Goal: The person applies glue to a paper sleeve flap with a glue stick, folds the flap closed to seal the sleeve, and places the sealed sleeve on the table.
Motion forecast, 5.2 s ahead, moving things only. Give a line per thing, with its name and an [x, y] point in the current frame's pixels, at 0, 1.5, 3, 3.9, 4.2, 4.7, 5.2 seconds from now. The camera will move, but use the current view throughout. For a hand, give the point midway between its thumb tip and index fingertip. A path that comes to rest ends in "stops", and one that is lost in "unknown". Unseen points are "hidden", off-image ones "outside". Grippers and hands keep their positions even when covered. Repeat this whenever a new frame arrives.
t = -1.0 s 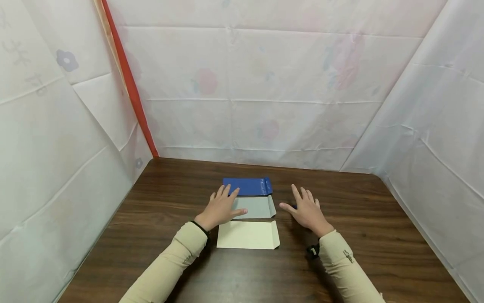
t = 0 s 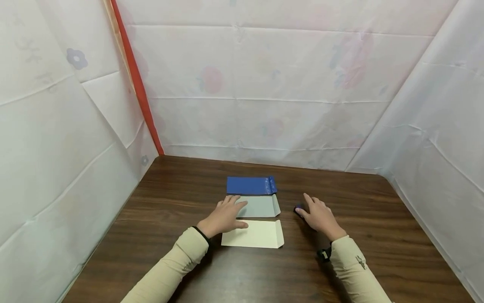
blue and white glue stick: hidden [305, 214] [301, 211] [293, 203] [290, 203] [283, 203] [276, 206]
dark blue glue stick cap: [298, 207] [298, 208] [293, 204] [283, 196] [279, 196] [273, 197] [265, 200]
left hand: [241, 214] [240, 236] [239, 238] [240, 236] [242, 231] [243, 218] [247, 208]
right hand: [295, 202] [300, 217] [295, 214] [285, 205] [282, 205] [275, 207] [267, 210]

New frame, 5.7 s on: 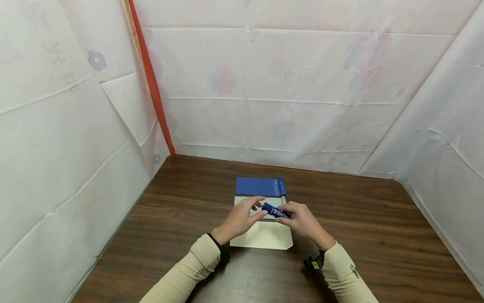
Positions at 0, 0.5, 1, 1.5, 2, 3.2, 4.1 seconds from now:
dark blue glue stick cap: [267, 207] [266, 209] [265, 210] [265, 211] [263, 213] [262, 213] [258, 213]
left hand: [260, 206] [263, 210] [263, 213] [262, 215] [260, 215] [261, 217] [257, 217]

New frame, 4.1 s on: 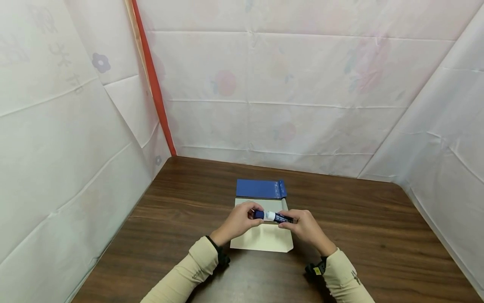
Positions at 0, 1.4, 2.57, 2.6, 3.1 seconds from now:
blue and white glue stick: [280, 218] [286, 214] [291, 205] stops
dark blue glue stick cap: [259, 215] [264, 215] [281, 217] [282, 217] [290, 218]
left hand: [257, 218] [261, 218] [277, 220] [278, 220] [285, 222]
right hand: [272, 222] [278, 217] [284, 207] stops

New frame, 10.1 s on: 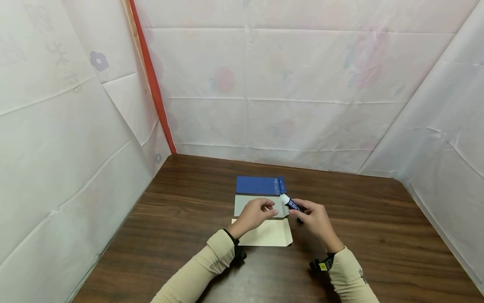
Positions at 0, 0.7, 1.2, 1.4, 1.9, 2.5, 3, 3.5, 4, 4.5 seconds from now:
blue and white glue stick: [292, 205] [285, 206] [282, 206] [280, 205] [277, 202] stops
left hand: [271, 209] [278, 210] [275, 207] [273, 205] [270, 202] stops
right hand: [284, 207] [279, 209] [274, 210] [275, 210] stops

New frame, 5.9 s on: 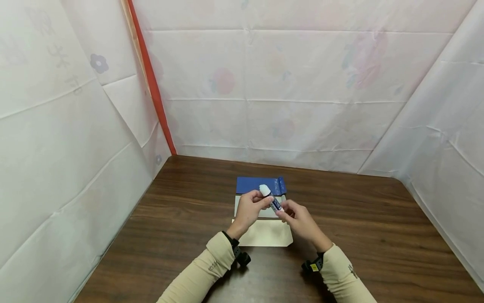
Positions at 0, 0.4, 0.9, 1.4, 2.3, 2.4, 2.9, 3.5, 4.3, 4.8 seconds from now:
blue and white glue stick: [272, 199] [272, 200] [272, 201] [273, 201] [277, 203] [277, 203] [280, 200] [283, 200] [286, 205] [287, 213]
left hand: [266, 199] [265, 200] [265, 201] [267, 201] [271, 204] [271, 204] [270, 205] [264, 215] [263, 226] [262, 231]
right hand: [271, 214] [270, 213] [269, 213] [269, 210] [269, 205] [269, 204] [272, 203] [277, 202] [279, 207] [279, 215]

